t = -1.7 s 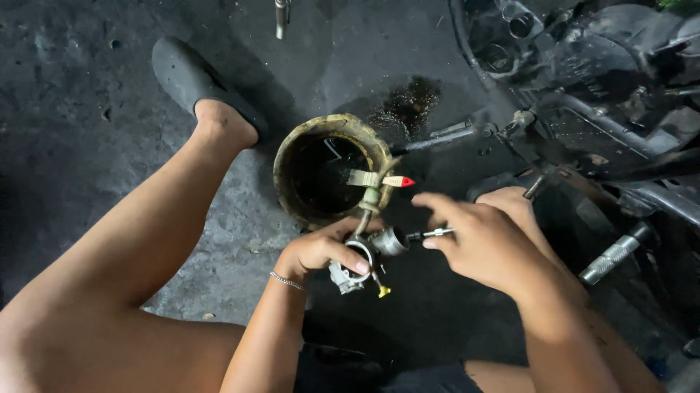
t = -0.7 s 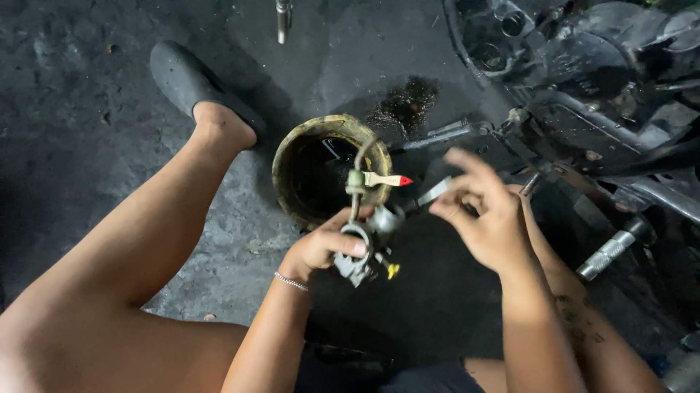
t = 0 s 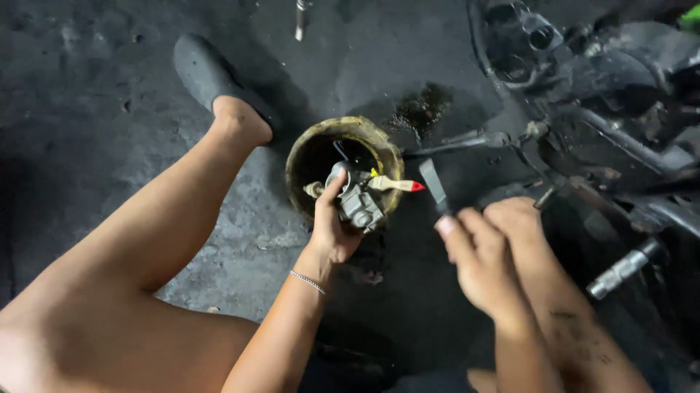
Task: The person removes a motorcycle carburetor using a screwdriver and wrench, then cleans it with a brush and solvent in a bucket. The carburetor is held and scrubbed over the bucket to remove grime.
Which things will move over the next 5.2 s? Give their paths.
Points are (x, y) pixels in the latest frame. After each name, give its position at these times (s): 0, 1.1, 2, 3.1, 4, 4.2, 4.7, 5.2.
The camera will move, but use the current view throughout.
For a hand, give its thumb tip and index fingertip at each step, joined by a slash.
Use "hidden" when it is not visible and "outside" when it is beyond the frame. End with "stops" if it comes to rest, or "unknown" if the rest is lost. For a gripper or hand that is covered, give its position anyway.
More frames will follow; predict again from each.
black-handled screwdriver: (441, 201) (393, 237) (393, 244) (401, 249) (401, 248) (401, 245) (406, 248) (408, 240)
left hand: (344, 172)/(358, 188) (345, 176)/(362, 188) (350, 185)/(343, 170) (355, 188)/(334, 155) (350, 192)/(329, 154) (349, 188)/(331, 155) (350, 189)/(334, 156) (351, 187)/(343, 172)
right hand: (447, 220)/(448, 232) (396, 252)/(399, 241) (390, 253)/(399, 247) (413, 252)/(388, 244) (421, 245)/(385, 243) (405, 251)/(388, 251) (424, 244)/(394, 246) (407, 245)/(417, 237)

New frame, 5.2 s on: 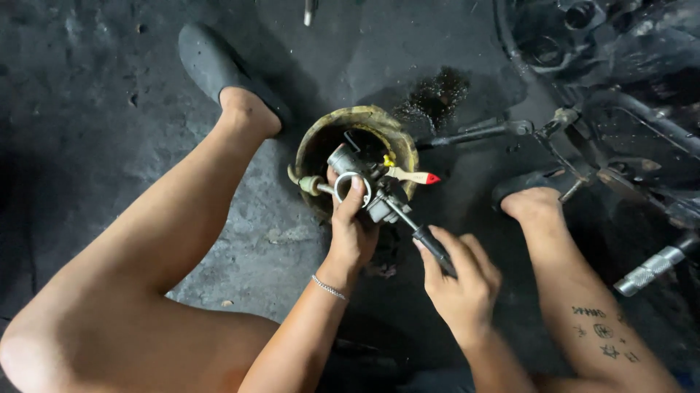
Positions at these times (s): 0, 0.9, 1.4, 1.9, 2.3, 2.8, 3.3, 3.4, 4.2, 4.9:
metal carburetor with fuel hose: (364, 184) (380, 196) (382, 199) (382, 199) (380, 198) (374, 196) (372, 195) (373, 194) (372, 188) (357, 188)
left hand: (361, 178)/(352, 161) (365, 177)/(390, 174) (367, 177)/(392, 176) (365, 175)/(393, 174) (364, 177)/(392, 174) (355, 176)/(389, 174) (353, 176)/(382, 174) (354, 177)/(376, 171) (354, 167)/(383, 167) (325, 170)/(392, 163)
right hand: (421, 239)/(431, 231) (419, 244)/(421, 233) (430, 237)/(431, 226) (423, 238)/(417, 239) (428, 246)/(414, 238) (411, 242)/(428, 218) (421, 238)/(420, 227) (416, 235)/(413, 226) (421, 251)/(429, 237) (417, 253)/(423, 243)

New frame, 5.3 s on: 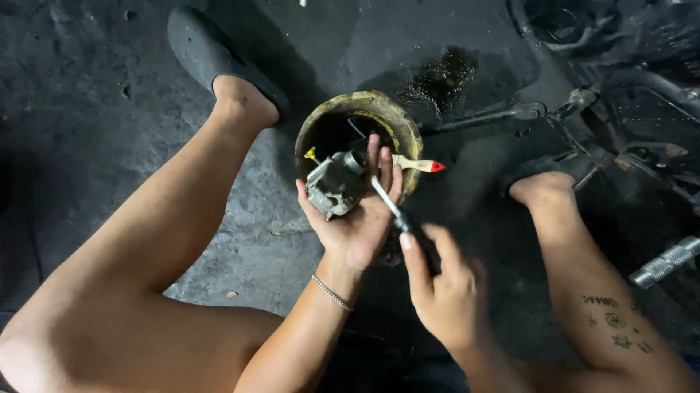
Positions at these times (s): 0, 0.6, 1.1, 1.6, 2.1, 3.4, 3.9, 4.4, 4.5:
metal carburetor with fuel hose: (335, 184) (360, 176) (344, 204) (341, 199) (356, 196) (363, 194) (385, 198) (372, 192) (366, 189)
black-handled screwdriver: (405, 223) (396, 177) (376, 201) (381, 210) (379, 204) (395, 199) (434, 201) (399, 195) (397, 193)
left hand: (301, 179)/(367, 143) (328, 174)/(382, 170) (321, 182)/(357, 175) (306, 188)/(326, 168) (333, 192)/(334, 169) (344, 189)/(338, 170) (374, 200)/(351, 177) (357, 192)/(343, 168) (355, 197)/(344, 172)
right hand: (408, 240)/(419, 230) (347, 200)/(386, 183) (354, 228)/(345, 190) (391, 226)/(404, 208) (382, 217)/(404, 207) (397, 209)/(416, 202) (439, 200)/(458, 231) (397, 206)/(403, 186) (394, 207)/(402, 186)

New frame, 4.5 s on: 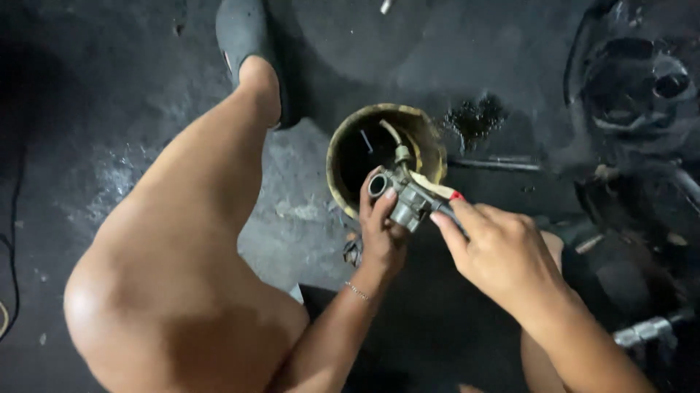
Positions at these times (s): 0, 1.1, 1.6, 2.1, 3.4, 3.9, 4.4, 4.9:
black-handled screwdriver: (444, 209) (449, 226) (450, 223) (454, 217) (460, 221) (452, 216) (452, 212) (457, 213)
left hand: (393, 202)/(385, 177) (397, 199)/(378, 167) (400, 198)/(378, 169) (402, 194)/(385, 167) (401, 192)/(383, 164) (398, 192)/(379, 168) (396, 185)/(374, 162) (397, 185)/(376, 163)
right hand: (439, 221)/(449, 204) (439, 230)/(470, 261) (440, 229)/(475, 240) (462, 221)/(464, 224) (466, 229)/(462, 218) (455, 220)/(461, 207) (448, 214)/(456, 204) (432, 223)/(464, 191)

